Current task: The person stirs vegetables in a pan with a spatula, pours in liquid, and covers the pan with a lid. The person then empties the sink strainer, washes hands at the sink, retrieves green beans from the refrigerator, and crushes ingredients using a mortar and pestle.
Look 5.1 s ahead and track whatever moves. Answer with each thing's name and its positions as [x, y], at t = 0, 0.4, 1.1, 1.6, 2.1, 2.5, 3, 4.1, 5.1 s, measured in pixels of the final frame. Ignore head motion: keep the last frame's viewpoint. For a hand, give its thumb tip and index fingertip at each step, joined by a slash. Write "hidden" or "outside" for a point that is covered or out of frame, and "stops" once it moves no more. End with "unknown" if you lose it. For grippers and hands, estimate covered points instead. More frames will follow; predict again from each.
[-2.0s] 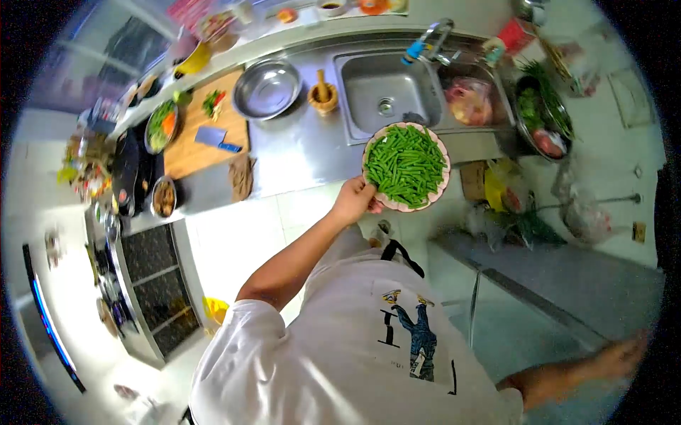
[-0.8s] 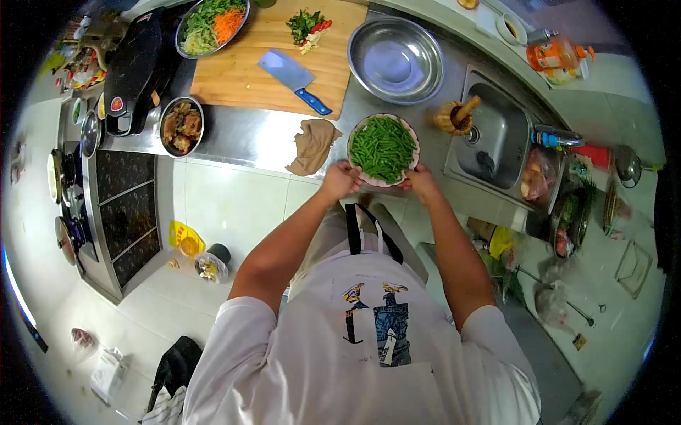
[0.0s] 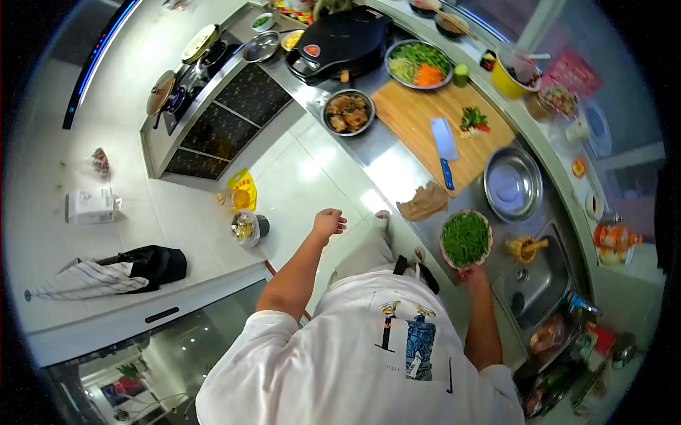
pink-rimmed white plate: [466, 239] [456, 224] [387, 141] [403, 176] [466, 298] [481, 335] [484, 334] [473, 246] [478, 242]
pile of cut green beans: [465, 239] [451, 219] [378, 127] [402, 168] [468, 299] [483, 337] [486, 335] [475, 244] [488, 242]
small steel mixing bowl: [261, 47] [261, 47] [256, 52] [284, 35] [603, 232] [605, 324] [602, 294] [480, 212] [480, 212]
left hand: [339, 211]/[342, 214] [282, 115]/[286, 116] [256, 64]/[260, 65] [277, 59]/[283, 62] [568, 213]/[587, 191] [593, 286]/[616, 288] [580, 272]/[591, 260] [455, 240]/[463, 213] [482, 256]/[502, 237]
right hand: [468, 264]/[465, 261] [457, 249]/[460, 243] [377, 159]/[386, 158] [394, 204]/[397, 200] [448, 325]/[457, 318] [458, 355]/[466, 349] [464, 354]/[470, 350] [478, 270]/[475, 267] [481, 260]/[482, 260]

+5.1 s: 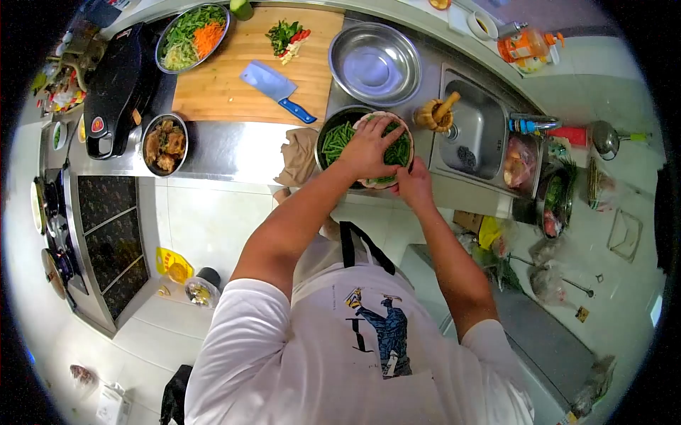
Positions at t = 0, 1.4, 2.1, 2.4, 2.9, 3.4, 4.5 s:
pink-rimmed white plate: [382, 150] [402, 141] [406, 136] [405, 136] [423, 150] [290, 130] [228, 94]
pile of cut green beans: [392, 147] [362, 136] [357, 143] stops
left hand: [397, 164]/[404, 128] [372, 156]/[371, 137] [383, 154]/[380, 145] [377, 156]/[373, 152] [357, 157]/[356, 152] [261, 153]/[269, 157] [212, 120]/[220, 124]
right hand: [399, 166]/[400, 163] [420, 164]/[423, 161] [427, 164]/[432, 160] [425, 164]/[431, 159] [438, 179]/[435, 175] [321, 146]/[318, 148] [336, 81]/[338, 80]

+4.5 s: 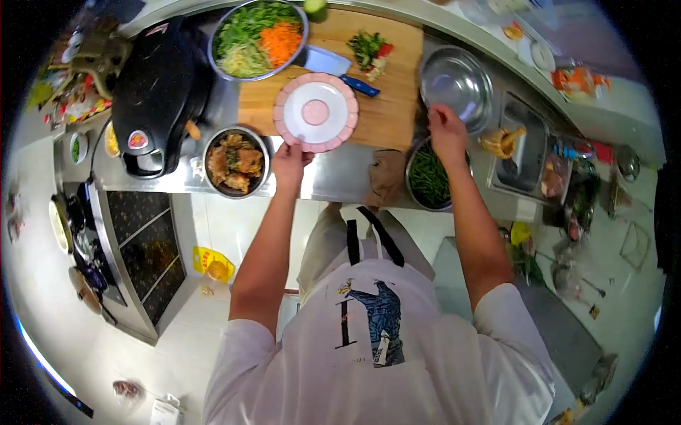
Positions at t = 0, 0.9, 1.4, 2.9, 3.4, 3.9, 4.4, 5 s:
wooden mortar: [498, 143] [498, 143] [498, 143] [486, 183] [454, 191] [453, 202] [445, 195] [446, 199]
wooden pestle: [512, 137] [512, 137] [524, 148] [500, 187] [500, 177] [485, 200] [480, 171] [466, 169]
left hand: [297, 139]/[304, 143] [409, 188]/[409, 194] [492, 180]/[488, 161] [488, 201]/[487, 164] [461, 210]/[448, 172] [455, 220]/[455, 183] [455, 214]/[443, 178] [460, 217]/[441, 183]
right hand: [432, 113]/[432, 110] [521, 132]/[525, 131] [526, 149]/[527, 145] [516, 184]/[509, 182] [513, 182]/[508, 177] [494, 199]/[490, 193] [487, 174]/[487, 167] [473, 180]/[475, 167]

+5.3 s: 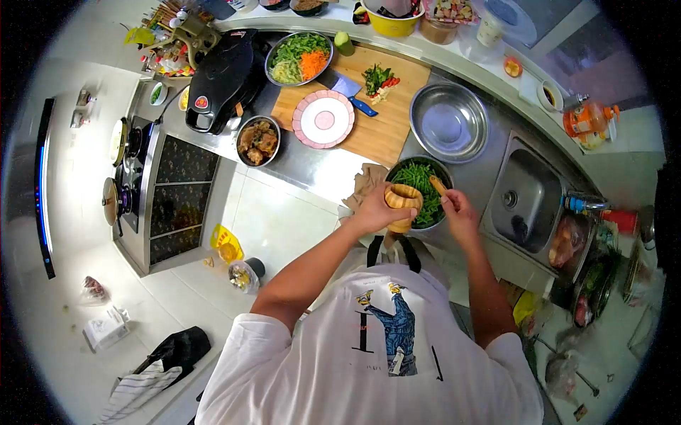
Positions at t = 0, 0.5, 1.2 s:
wooden mortar: [402, 204] [433, 216] [418, 192]
left hand: [412, 212]/[399, 190] [434, 218]/[427, 200] [357, 219]/[358, 221]
right hand: [444, 201]/[448, 193] [456, 217]/[432, 212] [412, 185]/[428, 168]

